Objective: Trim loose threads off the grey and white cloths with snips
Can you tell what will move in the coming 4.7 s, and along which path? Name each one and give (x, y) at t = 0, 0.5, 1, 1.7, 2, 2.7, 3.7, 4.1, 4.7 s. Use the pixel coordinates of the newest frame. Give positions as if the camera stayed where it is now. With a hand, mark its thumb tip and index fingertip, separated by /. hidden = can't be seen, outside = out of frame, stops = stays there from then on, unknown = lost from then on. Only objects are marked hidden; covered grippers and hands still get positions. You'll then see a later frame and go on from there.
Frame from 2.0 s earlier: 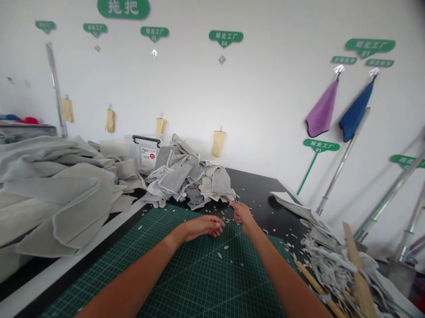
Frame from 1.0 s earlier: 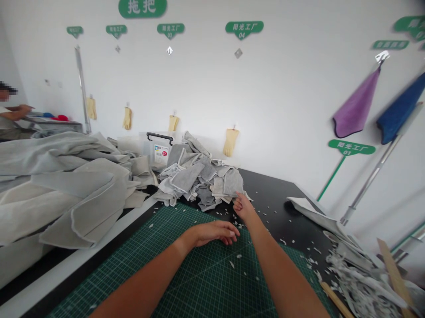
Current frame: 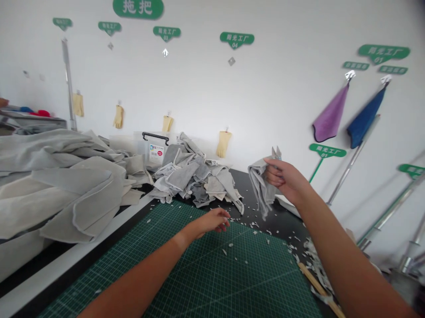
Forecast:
grey square cloth: (262, 186) outside outside outside outside outside outside outside outside
blue-handled thread snips: (276, 157) (282, 245) (283, 284) (370, 299) (283, 278) (286, 282) stops
left hand: (229, 221)/(230, 219) (256, 298)/(256, 249) outside (203, 246)/(205, 238) (198, 257)/(200, 250) outside outside outside outside
right hand: (265, 161)/(282, 172) (266, 247)/(292, 273) (266, 291)/(274, 307) (341, 307)/outside (276, 278)/(283, 291) stops

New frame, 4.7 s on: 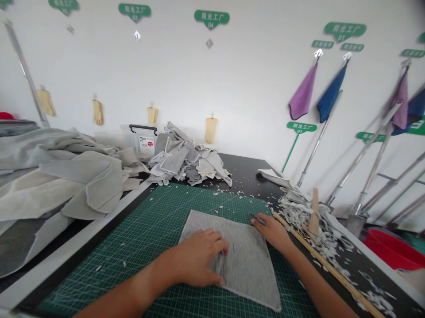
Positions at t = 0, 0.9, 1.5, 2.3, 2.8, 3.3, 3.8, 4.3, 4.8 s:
grey square cloth: (234, 257) (232, 248) (232, 244) (227, 255) (225, 257) (224, 256) (227, 257) stops
blue-handled thread snips: (259, 219) (258, 219) (259, 220) (245, 239) (236, 249) (240, 242) (245, 232) stops
left hand: (223, 284)/(226, 258) (238, 298)/(238, 284) (238, 271)/(239, 271) (219, 223)/(219, 230) (215, 222)/(213, 227) (213, 221)/(213, 227) (224, 233)/(229, 219) (228, 231)/(229, 234) (229, 228)/(226, 237)
right hand: (253, 219)/(256, 225) (253, 219)/(257, 225) (254, 219)/(257, 225) (232, 245)/(236, 237) (234, 251)/(231, 239) (238, 242)/(233, 241) (237, 230)/(236, 235) (237, 231)/(236, 237) (234, 232)/(234, 232)

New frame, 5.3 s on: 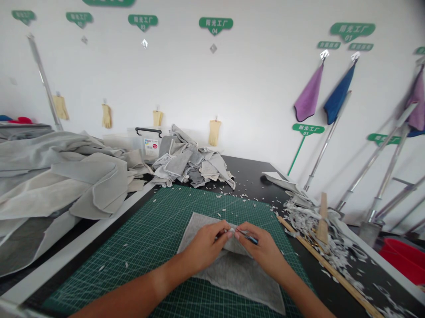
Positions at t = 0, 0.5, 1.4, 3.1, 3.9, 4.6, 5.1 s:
blue-handled thread snips: (247, 236) (248, 234) (246, 233) (242, 233) stops
left hand: (232, 233)/(230, 240) (230, 231)/(232, 236) (230, 229)/(233, 231) (230, 223)/(232, 227) (230, 226)/(232, 230) stops
right hand: (238, 234)/(237, 237) (239, 231)/(238, 235) (239, 231)/(237, 236) (243, 226)/(243, 240) (238, 229)/(239, 238) stops

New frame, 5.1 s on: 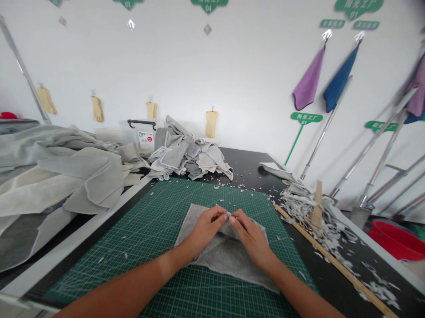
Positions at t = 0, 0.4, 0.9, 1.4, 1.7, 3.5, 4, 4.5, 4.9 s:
blue-handled thread snips: (238, 221) (238, 221) (237, 221) (236, 216) (240, 221) (272, 205) (270, 206) stops
left hand: (227, 216)/(230, 218) (227, 216)/(229, 219) (228, 217)/(230, 219) (229, 216)/(231, 221) (228, 216)/(230, 219) (199, 203)/(204, 206) (206, 206)/(208, 208) (205, 200)/(205, 204) (205, 200)/(203, 205)
right hand: (234, 219)/(232, 224) (234, 219)/(231, 224) (233, 219)/(230, 224) (240, 215)/(236, 226) (232, 218)/(234, 226) (263, 203)/(268, 212) unknown

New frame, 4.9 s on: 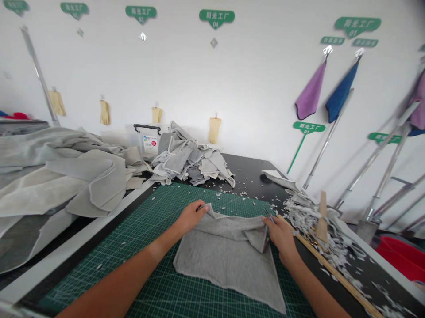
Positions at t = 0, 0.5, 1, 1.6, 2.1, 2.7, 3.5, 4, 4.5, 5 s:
grey square cloth: (229, 254) (229, 254) (229, 253) (228, 253) (228, 253) (228, 253) (226, 253) (222, 251) (221, 254) (220, 256)
blue-handled thread snips: (271, 217) (270, 218) (270, 218) (270, 218) (269, 217) (268, 217) (269, 213) (236, 210) (224, 216) (221, 215)
left hand: (207, 208)/(205, 213) (207, 207)/(206, 212) (207, 206)/(206, 210) (207, 205)/(208, 209) (206, 203)/(206, 211) (206, 202)/(205, 212) (206, 205)/(206, 207) (210, 207)/(211, 209) (213, 211)/(216, 212) (213, 211)/(215, 212)
right hand: (264, 217)/(265, 226) (264, 217)/(265, 226) (264, 217)/(265, 227) (263, 217)/(264, 226) (263, 217)/(264, 227) (263, 218)/(264, 227) (265, 213)/(263, 216) (231, 209)/(233, 218) (220, 214)/(224, 222) (220, 215)/(222, 224)

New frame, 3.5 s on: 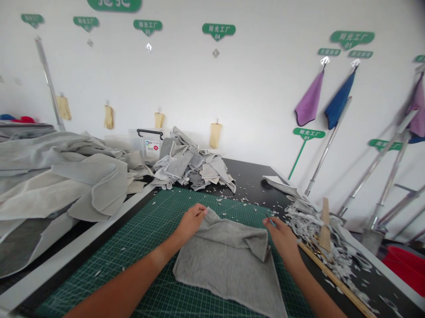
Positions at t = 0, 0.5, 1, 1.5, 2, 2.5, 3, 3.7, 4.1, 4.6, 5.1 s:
blue-handled thread snips: (270, 220) (237, 216) (225, 222) (222, 222) stops
left hand: (207, 211)/(207, 213) (211, 213)/(212, 215) (214, 217)/(217, 218) stops
right hand: (266, 220)/(265, 223) (232, 216)/(234, 224) (221, 220)/(225, 229) (221, 221)/(223, 230) (221, 221)/(224, 230) (219, 223)/(223, 231) (219, 223)/(222, 230) (219, 223)/(222, 231) (220, 223)/(223, 231) stops

